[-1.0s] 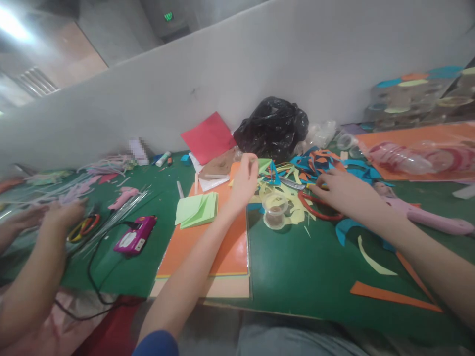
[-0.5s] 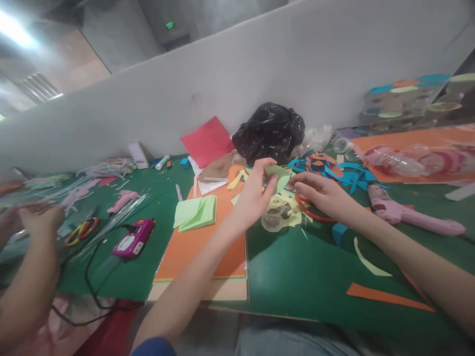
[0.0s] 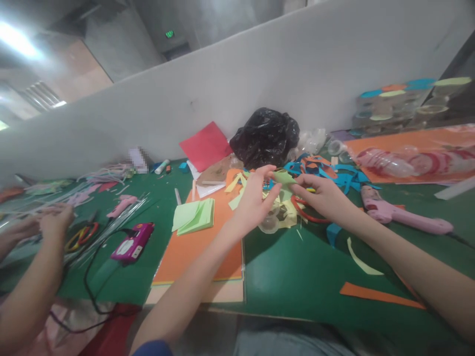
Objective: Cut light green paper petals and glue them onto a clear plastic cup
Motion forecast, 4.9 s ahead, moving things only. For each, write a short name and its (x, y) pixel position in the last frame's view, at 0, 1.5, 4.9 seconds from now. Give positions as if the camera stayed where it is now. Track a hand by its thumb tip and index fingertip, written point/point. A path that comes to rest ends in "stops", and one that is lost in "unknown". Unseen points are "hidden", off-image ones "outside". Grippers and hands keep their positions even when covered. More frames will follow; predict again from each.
light green paper petal: (284, 179) (292, 188) (238, 201)
left hand: (279, 185)/(275, 170) (278, 192)/(280, 189) (229, 199)/(229, 200)
right hand: (290, 186)/(297, 195) (291, 183)/(284, 186) unknown

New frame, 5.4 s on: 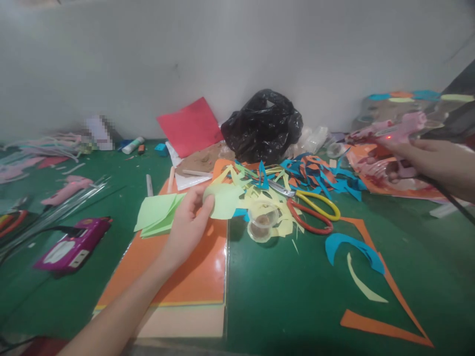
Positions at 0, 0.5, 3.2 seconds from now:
light green paper petal: (223, 200) (290, 174) (254, 155)
pink hot glue gun: (393, 130) (385, 123) (342, 198)
left hand: (213, 197)/(213, 198) (282, 158)/(290, 162) (244, 150)/(246, 149)
right hand: (382, 145)/(378, 164) (369, 139)/(368, 154) (332, 219)/(346, 243)

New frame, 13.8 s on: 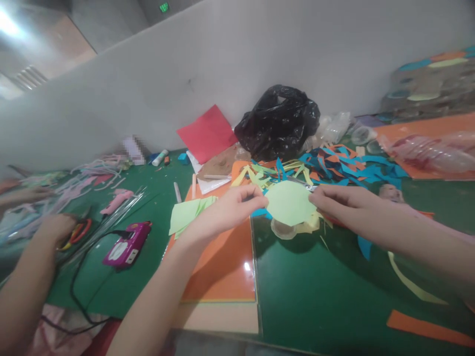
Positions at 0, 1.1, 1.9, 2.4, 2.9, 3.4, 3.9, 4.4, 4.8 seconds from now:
light green paper petal: (289, 203) (287, 208) (286, 209) (282, 210) (270, 209) (275, 210) (269, 208) (283, 212) (283, 212)
small curved blue paper scrap: hidden hidden hidden hidden hidden hidden hidden (232, 195) (234, 170)
left hand: (269, 199)/(256, 210) (269, 207)/(254, 216) (268, 207)/(255, 216) (267, 199)/(257, 215) (255, 185)/(250, 207) (257, 187)/(250, 209) (258, 188)/(250, 209) (234, 163)/(245, 176) (210, 154)/(237, 154)
right hand: (302, 197)/(328, 212) (298, 203)/(325, 219) (300, 201)/(326, 218) (281, 232)/(272, 192) (270, 243)/(266, 200) (270, 237)/(273, 194) (267, 244)/(267, 198) (279, 216)/(269, 176) (243, 188)/(258, 180)

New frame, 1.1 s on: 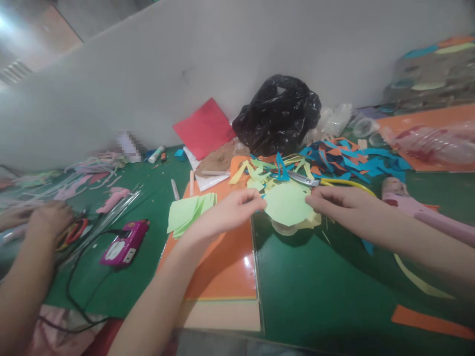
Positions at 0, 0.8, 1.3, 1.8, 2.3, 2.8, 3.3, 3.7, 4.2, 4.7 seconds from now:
light green paper petal: (287, 204) (286, 204) (282, 206) (270, 205) (275, 206) (269, 204) (284, 207) stops
small curved blue paper scrap: hidden hidden hidden hidden hidden hidden (230, 191) (231, 165) (263, 137) hidden
left hand: (269, 203)/(253, 213) (268, 203)/(254, 213) (267, 194)/(257, 211) (254, 180)/(250, 203) (256, 182)/(249, 205) (257, 184)/(250, 205) (232, 158)/(243, 172) (205, 148)/(234, 148) (220, 158)/(235, 157) (239, 171)/(247, 169)
right hand: (299, 199)/(327, 214) (301, 196)/(328, 213) (282, 229)/(272, 188) (271, 240)/(266, 196) (270, 234)/(273, 190) (268, 241)/(267, 194) (280, 212)/(269, 171) (242, 184)/(258, 175) (282, 141)/(289, 146) unknown

